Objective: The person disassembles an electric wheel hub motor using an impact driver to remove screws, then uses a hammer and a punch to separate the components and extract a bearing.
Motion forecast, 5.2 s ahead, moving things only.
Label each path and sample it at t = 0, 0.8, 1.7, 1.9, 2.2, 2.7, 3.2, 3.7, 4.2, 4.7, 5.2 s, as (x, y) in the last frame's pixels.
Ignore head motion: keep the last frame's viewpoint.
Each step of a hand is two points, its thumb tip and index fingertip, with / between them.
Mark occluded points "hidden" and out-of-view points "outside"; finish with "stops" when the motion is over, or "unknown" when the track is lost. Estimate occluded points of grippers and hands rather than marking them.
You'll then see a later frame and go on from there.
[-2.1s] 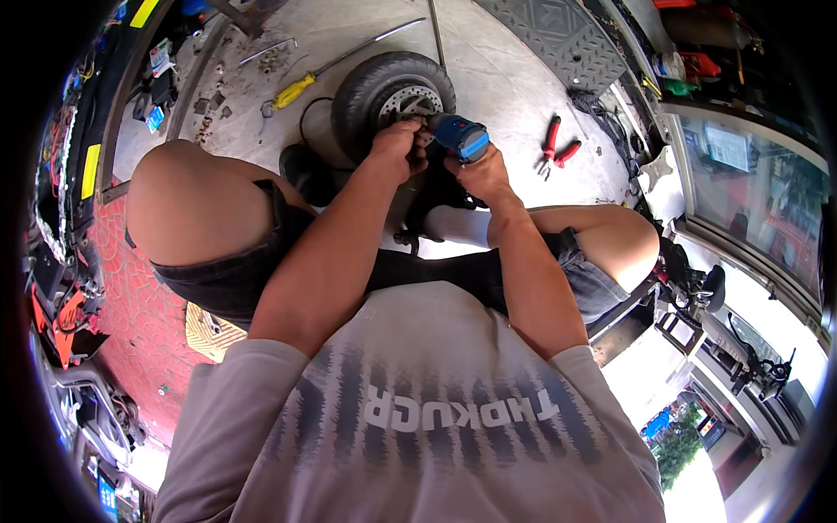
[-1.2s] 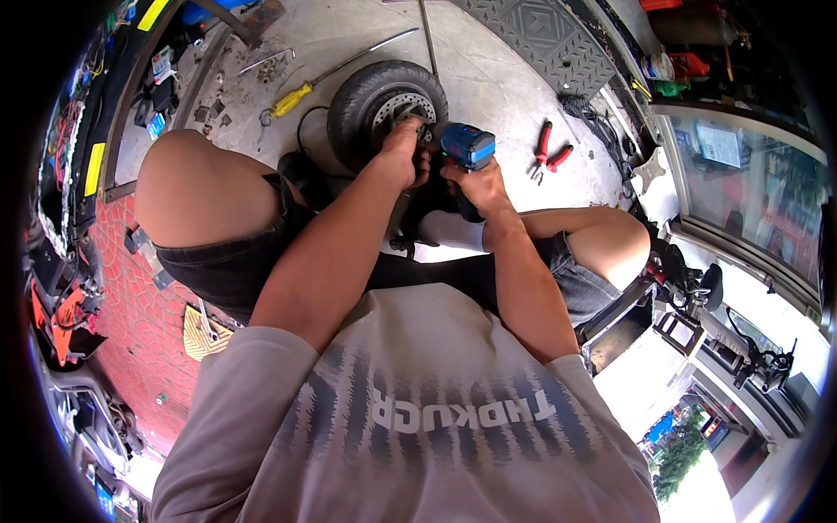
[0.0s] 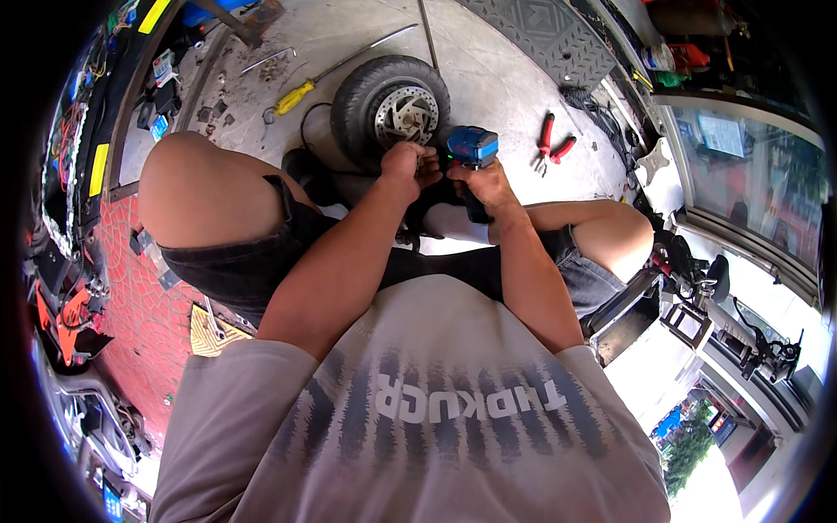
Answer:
blue cordless impact driver: (471, 146) (465, 138) (453, 140) (459, 137) (462, 136) (473, 154) (458, 155) (464, 153) (465, 152) (459, 147) (449, 147)
left hand: (423, 151)/(430, 150) (424, 139)/(427, 137) (414, 139)/(416, 135) (419, 136)/(421, 134) (423, 133)/(425, 132) (419, 137)/(428, 142) (405, 130)/(414, 132) (407, 127)/(415, 128) (410, 124)/(418, 125) (413, 133)/(417, 133) (410, 134)/(412, 134)

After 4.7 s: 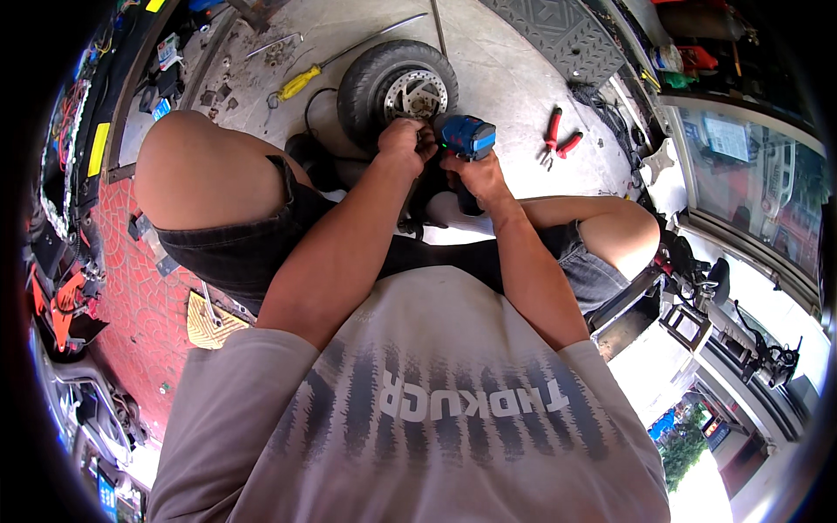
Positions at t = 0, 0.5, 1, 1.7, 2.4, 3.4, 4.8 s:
blue cordless impact driver: (466, 136) (456, 136) (455, 136) (469, 141) (512, 93) (497, 91) (497, 91)
left hand: (420, 121)/(424, 121) (416, 122)/(419, 122) (415, 124)/(418, 124) (416, 113)/(420, 118) (346, 20)/(353, 41) outside unknown
right hand: (443, 163)/(447, 158) (445, 163)/(458, 153) (442, 162)/(454, 152) (454, 170)/(459, 161) (501, 91)/(495, 93) (455, 114)/(449, 112) (329, 7)/(331, 2)

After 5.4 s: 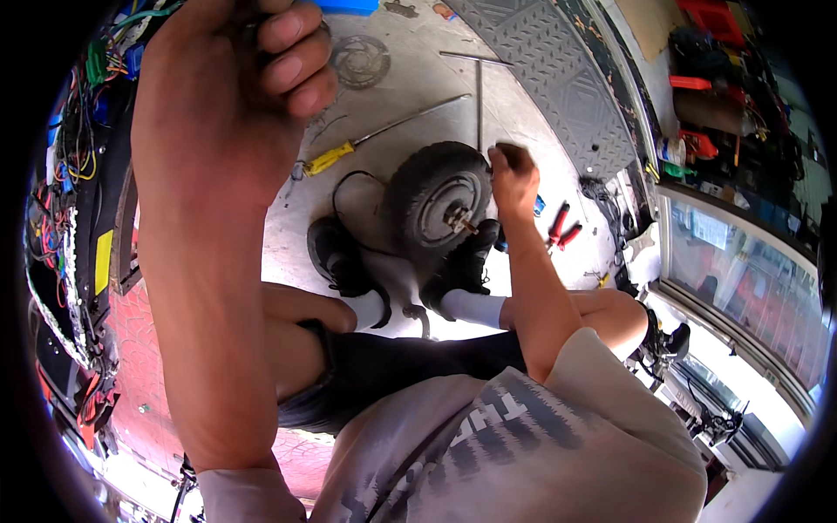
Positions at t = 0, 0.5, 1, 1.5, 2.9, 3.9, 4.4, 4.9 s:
blue cordless impact driver: (539, 205) (539, 205) (539, 205) (539, 205) (539, 205) (539, 205) (533, 204) (511, 198)
small dark spacer ring: (456, 216) (465, 220) (464, 214) (483, 229) (459, 112) hidden hidden hidden
handful of small screws: hidden (326, 24) hidden hidden (322, 43) hidden hidden hidden
left hand: outside/(264, 4) outside outside outside (330, 11)/(346, 7) (342, 60)/(338, 56) (370, 102)/(357, 99) (406, 205)/(386, 154)
right hand: (492, 150)/(499, 149) (444, 226)/(470, 210) (444, 223)/(470, 211) (460, 235)/(483, 226) (447, 112)/(454, 99) (436, 199)/(466, 154) (503, 196)/(531, 196) (490, 212)/(491, 213)

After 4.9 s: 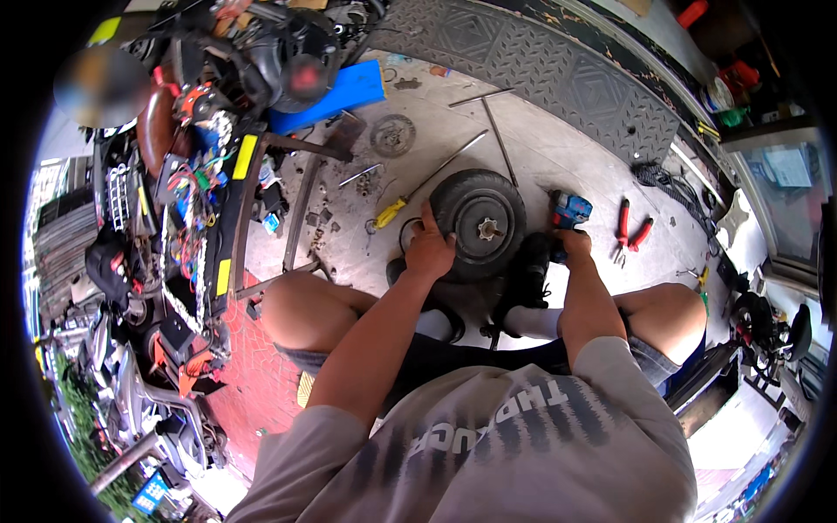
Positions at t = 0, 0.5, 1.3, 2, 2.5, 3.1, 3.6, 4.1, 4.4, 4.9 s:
blue cordless impact driver: (569, 211) (637, 196) (506, 247) (498, 250) (498, 250) (496, 252) (505, 252) stops
left hand: (451, 237)/(421, 201) (456, 229)/(421, 192) (467, 244)/(416, 208) (464, 247)/(418, 212) (462, 248)/(418, 212) (455, 212)/(423, 212) (458, 210)/(424, 216) (445, 209)/(421, 214) (459, 248)/(465, 249) (456, 233)/(464, 235)
right hand: (555, 230)/(561, 231) (599, 212)/(611, 202) (486, 267)/(497, 265) (495, 274)/(513, 255) (491, 269)/(508, 261) (479, 281)/(483, 274) stops

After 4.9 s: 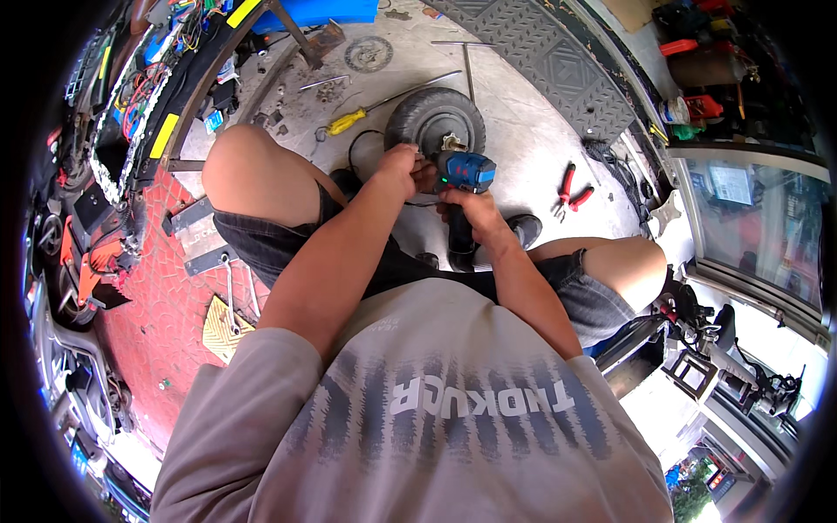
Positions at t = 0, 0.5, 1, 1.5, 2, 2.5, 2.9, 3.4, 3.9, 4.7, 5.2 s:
blue cordless impact driver: (466, 171) (478, 171) (490, 174) (494, 188) (478, 187) (471, 187) (472, 187) (472, 187) (476, 183) (472, 184) (480, 189)
left hand: (416, 149)/(423, 153) (429, 132)/(441, 141) (447, 127)/(453, 141) (435, 148)/(448, 154) (400, 113)/(404, 125) (417, 115)/(417, 124) (418, 115)/(419, 123) (420, 115)/(420, 124) (417, 111)/(419, 119) (436, 163)/(438, 168) (439, 145)/(449, 150)
right hand: (442, 196)/(444, 188) (450, 193)/(450, 186) (459, 192)/(459, 188) (466, 204)/(466, 200) (452, 202)/(454, 198) (452, 206)/(456, 204) (451, 205)/(455, 199) (451, 206)/(456, 200) (452, 204)/(455, 198) (451, 203)/(454, 199) (458, 205)/(469, 199)

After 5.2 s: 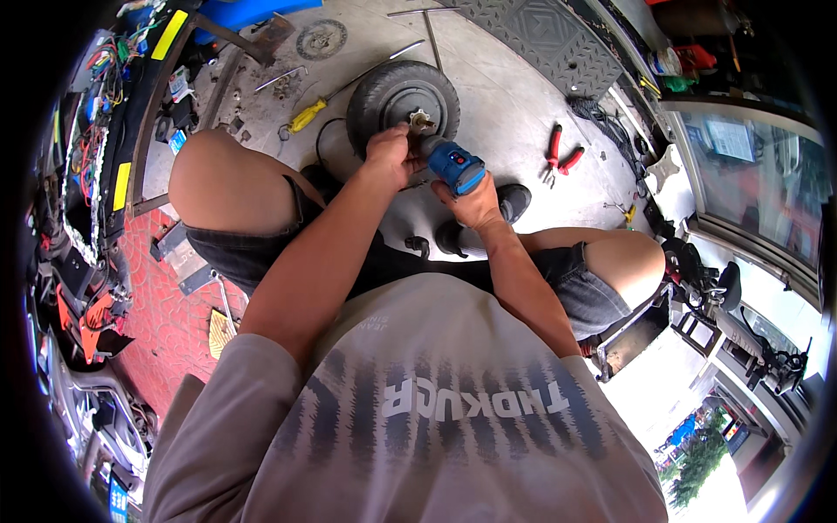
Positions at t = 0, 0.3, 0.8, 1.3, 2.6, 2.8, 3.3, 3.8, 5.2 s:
blue cordless impact driver: (455, 166) (448, 164) (483, 145) (476, 152) (470, 155) (472, 152) (472, 149) (461, 150) (472, 157)
left hand: (406, 125)/(418, 128) (400, 101)/(411, 107) (464, 140)/(452, 153) (468, 162)/(452, 166) (372, 91)/(350, 94) (373, 93)/(353, 94) (371, 92)/(356, 92) (376, 93)/(355, 91) (415, 138)/(423, 146)
right hand: (434, 187)/(445, 179) (433, 179)/(445, 163) (471, 153)/(491, 137) (464, 162)/(487, 140) (442, 168)/(445, 168) (445, 162)/(446, 165) (446, 157)/(443, 164) (444, 171)/(451, 172) (455, 175)/(448, 177)

